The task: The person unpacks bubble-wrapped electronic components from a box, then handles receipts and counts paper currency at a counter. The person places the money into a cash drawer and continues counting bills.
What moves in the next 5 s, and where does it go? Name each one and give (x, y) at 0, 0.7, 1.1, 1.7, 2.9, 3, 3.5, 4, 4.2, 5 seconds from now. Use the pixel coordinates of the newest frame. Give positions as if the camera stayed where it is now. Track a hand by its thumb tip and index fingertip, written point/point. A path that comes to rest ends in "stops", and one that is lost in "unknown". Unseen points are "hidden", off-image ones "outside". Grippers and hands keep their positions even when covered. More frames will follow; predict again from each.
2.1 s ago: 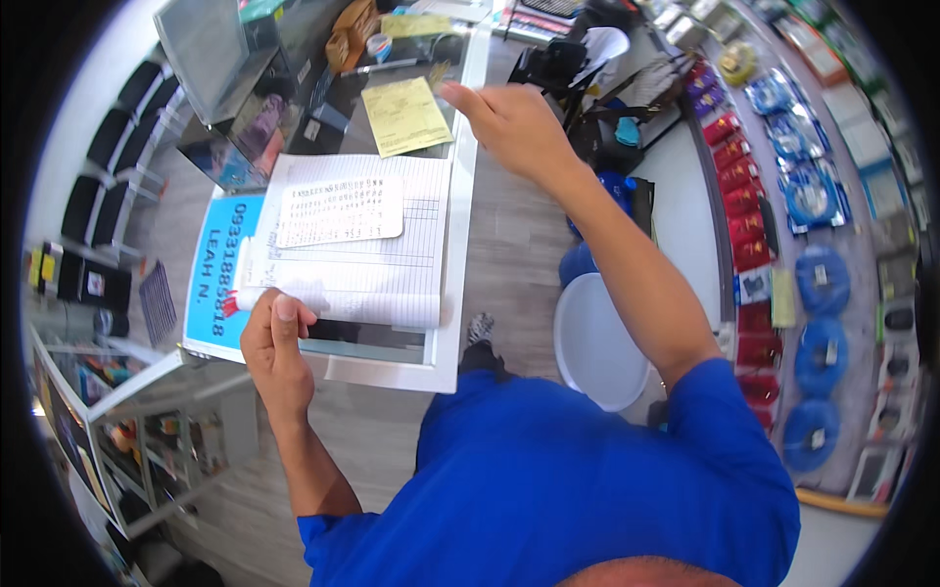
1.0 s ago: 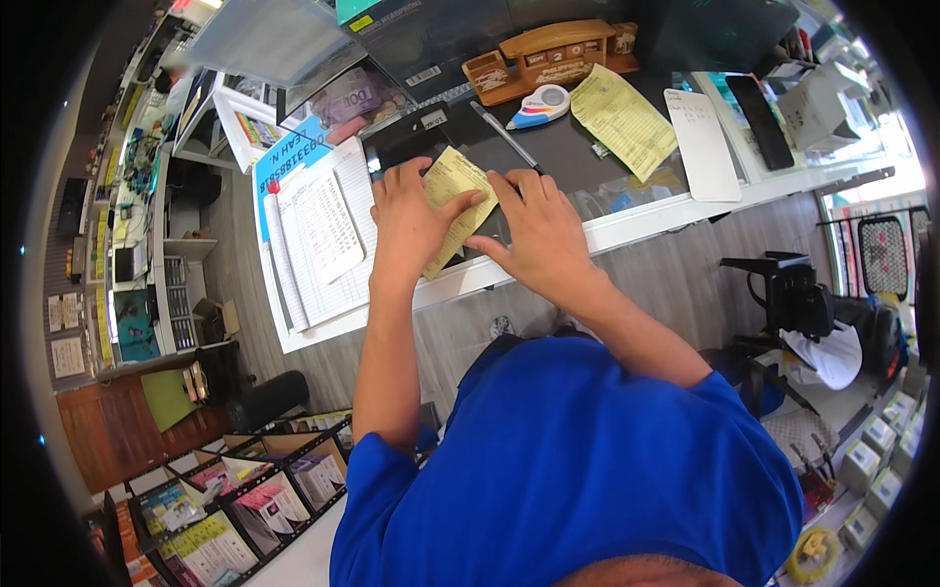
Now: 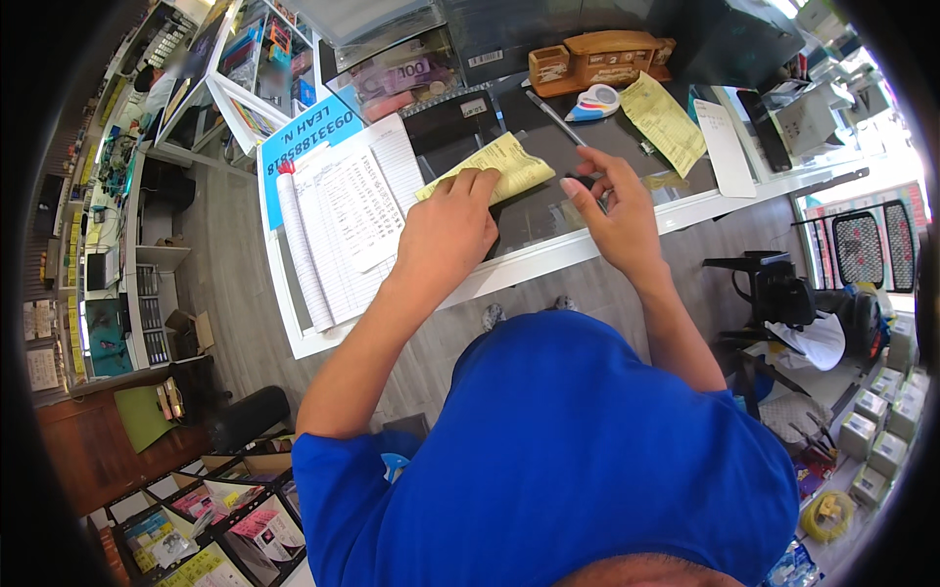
yellow receipt form: (496, 169) (504, 181) (489, 183) (511, 198) (553, 179) stops
gray ballpoint pen: (558, 122) (558, 122) (558, 122) (558, 122) (555, 120) (552, 125) (528, 240) (550, 211) (513, 228) (503, 129)
white card with handwritten columns: (364, 210) (364, 210) (364, 210) (364, 210) (364, 210) (364, 210) (364, 210) (414, 192) (442, 179) (459, 177)
open lined ledger notebook: (350, 232) (350, 232) (350, 232) (350, 232) (350, 232) (350, 232) (366, 231) (374, 249) (366, 227) (370, 209)
left hand: (477, 211)/(486, 176) (484, 200)/(477, 176) (461, 191)/(448, 172) (442, 179)/(437, 150) (417, 203)/(401, 190) (362, 242)/(355, 232) (360, 258)/(315, 214) (410, 251)/(375, 175) (450, 234)/(415, 160) unknown
right hand: (567, 189)/(582, 154) (529, 154)/(509, 160) (531, 152)/(518, 170) (553, 201)/(551, 200) (587, 147)/(596, 130) (586, 148)/(596, 138) (489, 229)/(485, 209) (504, 192)/(504, 168) (466, 219)/(475, 184) (509, 117)/(542, 104)

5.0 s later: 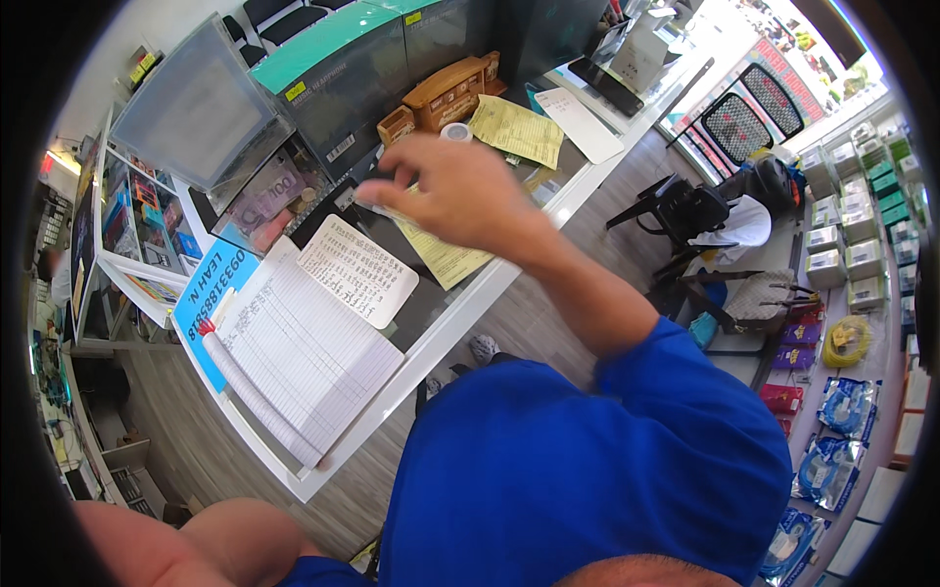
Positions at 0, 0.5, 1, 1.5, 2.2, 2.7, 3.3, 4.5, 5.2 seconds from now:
gray ballpoint pen: (379, 210) (435, 232) stops
white cardboard box with flap lid: (642, 56) (642, 56) (642, 56) (640, 52) (638, 67) (643, 56) (641, 35) (649, 27) (635, 40)
bunch of purple banknotes: hidden hidden hidden (657, 56) (654, 56) (652, 56) (646, 32) (650, 34) (646, 46)
right hand: (380, 199)/(402, 171) (886, 230)/(865, 171) (816, 95)/(803, 74) (661, 48)/(657, 51) (678, 62)/(676, 70) (672, 51)/(672, 64) (681, 64)/(668, 57) (690, 41)/(680, 26) (650, 63)/(634, 59)

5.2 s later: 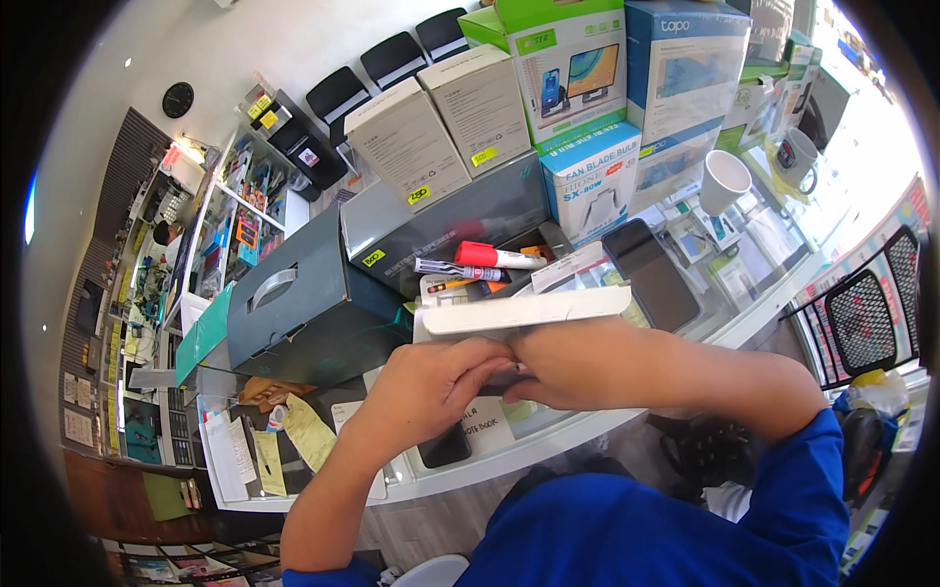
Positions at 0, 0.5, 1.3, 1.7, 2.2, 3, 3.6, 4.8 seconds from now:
white cardboard box with flap lid: (521, 330) (511, 336) (497, 323) (494, 321) (501, 337) (495, 341) (495, 341) (513, 323)
bunch of purple banknotes: (525, 356) (526, 364) (540, 315) (537, 314) (516, 339) (462, 382) (462, 382) hidden
stack of blue 1000-peso banknotes: hidden hidden hidden hidden (446, 383) (362, 449) (380, 476) (508, 451)
left hand: (502, 371)/(503, 359) (482, 383)/(485, 351) (513, 392)/(501, 358) (501, 374)/(486, 354) (438, 419)/(431, 394) (324, 479)/(308, 467) (357, 475)/(384, 410) (475, 463)/(512, 432)
right hand: (523, 390)/(526, 358) (555, 355)/(538, 339) (561, 304)/(565, 288) (557, 300)/(555, 279) (543, 333)/(524, 312) (488, 433)/(472, 349) (377, 487)/(390, 455) (577, 357)/(528, 343)

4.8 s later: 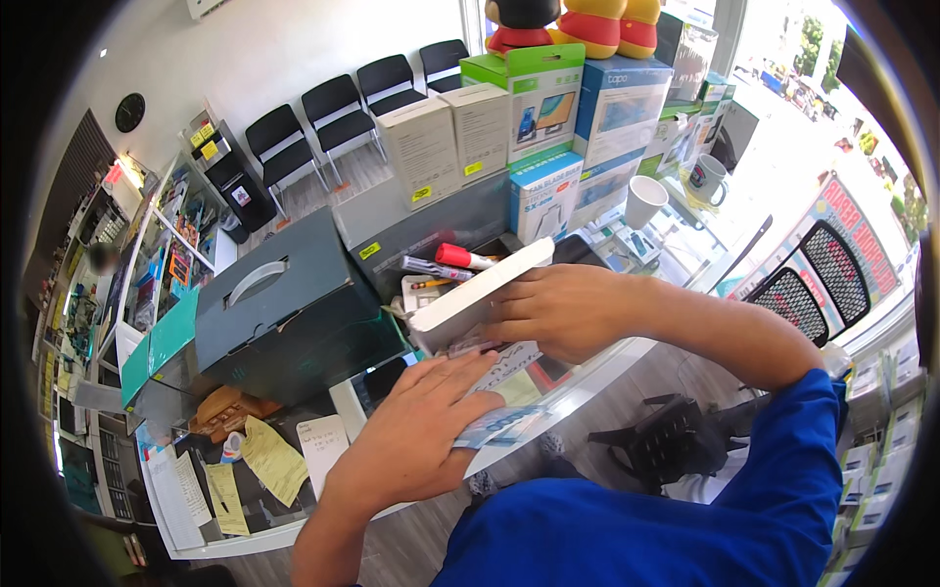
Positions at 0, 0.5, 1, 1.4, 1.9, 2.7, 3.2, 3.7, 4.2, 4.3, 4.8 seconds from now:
white cardboard box with flap lid: (485, 316) (481, 294) (490, 289) (483, 284) (490, 292) (497, 291) (484, 285) (484, 283) (489, 286) (488, 287) (497, 300)
bunch of purple banknotes: hidden (504, 329) (503, 316) (492, 327) (537, 287) (600, 221) stops
stack of blue 1000-peso banknotes: (499, 426) (456, 374) (447, 373) (451, 374) (450, 383) (449, 380) (458, 382) (468, 385) (476, 387) (475, 385) (414, 391)
folded yellow 500-peso banknote: (493, 348) (493, 348) (493, 348) (493, 348) (493, 348) (493, 348) (493, 348) (486, 371) (496, 338) (498, 330) (514, 278)
left hand: (469, 444)/(501, 406) (476, 354)/(454, 329) (456, 350)/(464, 340) (456, 357)/(466, 343) (459, 363)/(447, 326) (458, 356)/(461, 347) (461, 359)/(466, 344) (464, 362)/(469, 344) (469, 364)/(460, 325) (470, 362)/(459, 320) (415, 371)/(432, 343)
right hand: (542, 340)/(498, 333) (551, 313)/(511, 310) (582, 326)/(560, 283) (541, 343)/(516, 322) (571, 278)/(564, 279) (627, 218)/(631, 208) (503, 366)/(509, 358) (495, 373)/(485, 363) (496, 369)/(484, 369) (505, 366)/(491, 368) (525, 307)/(493, 286)

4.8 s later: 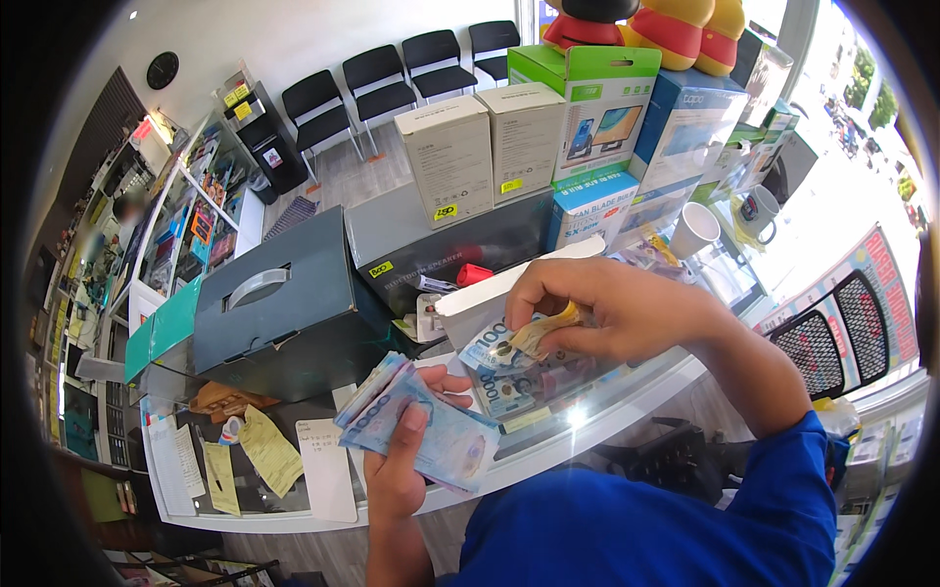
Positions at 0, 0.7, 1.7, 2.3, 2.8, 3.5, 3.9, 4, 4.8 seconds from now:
stack of blue 1000-peso banknotes: (419, 426) (427, 455) (413, 453) (405, 461) (377, 502) (335, 496) (320, 432) (332, 436) (339, 444)
folded yellow 500-peso banknote: (546, 332) (635, 234) (620, 301) stops
few light blue 1000-peso banknotes: (496, 360) (463, 373) (456, 387) (442, 387) (353, 410) (378, 429) (384, 492) (393, 493) (398, 432)
left hand: (422, 408)/(445, 372) (417, 446)/(420, 387) (422, 445)/(425, 394) (401, 461)/(404, 402) (339, 493)/(339, 442) (310, 486)/(323, 444) (309, 450)/(346, 407) (298, 452)/(343, 404) (325, 434)/(350, 408)
right hand: (552, 354)/(521, 325) (615, 264)/(618, 221) (535, 386)/(528, 377) (542, 353)/(534, 337) (389, 466)/(360, 425) (368, 404)/(361, 397) (386, 478)/(386, 457) (393, 474)/(397, 455) (390, 409)/(389, 395)

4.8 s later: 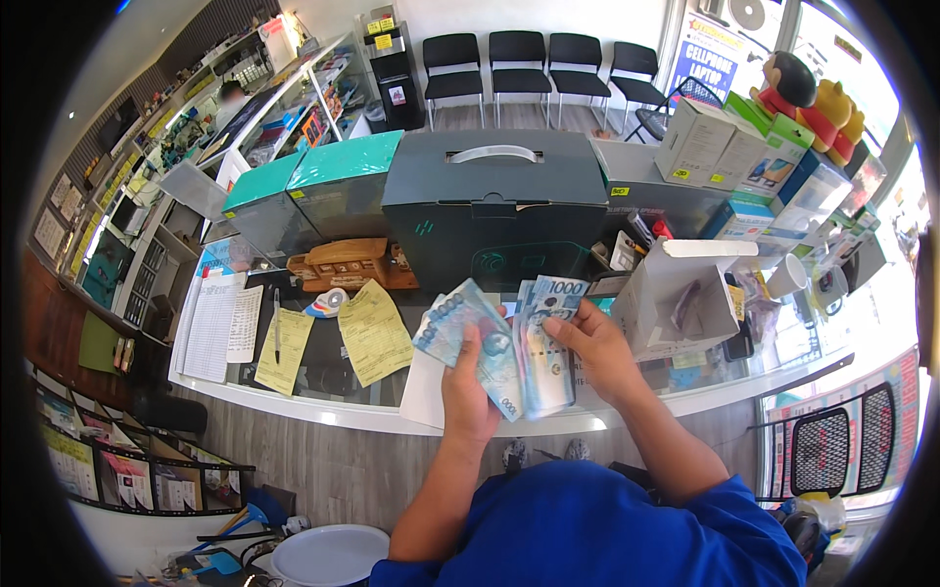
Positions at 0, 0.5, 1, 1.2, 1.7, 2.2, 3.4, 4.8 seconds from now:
stack of blue 1000-peso banknotes: (473, 345) (458, 343) (455, 358) (457, 357) (475, 380) (452, 377) (463, 347) (480, 350)
few light blue 1000-peso banknotes: (548, 345) (499, 324) (545, 348) (538, 353) (577, 351) (534, 369) hidden hidden
left hand: (470, 327)/(495, 314) (476, 329)/(484, 318) (459, 336)/(472, 324) (473, 336)/(481, 321) (480, 363)/(481, 351) (462, 360)/(466, 343) (475, 337)/(477, 320) (465, 331)/(482, 324)
right hand: (548, 321)/(543, 312) (508, 346)/(523, 331) (541, 319)/(530, 330) (538, 317)/(530, 322) (573, 339)/(587, 342) (537, 352)/(535, 351) (507, 338)/(504, 318) (519, 331)/(510, 328)

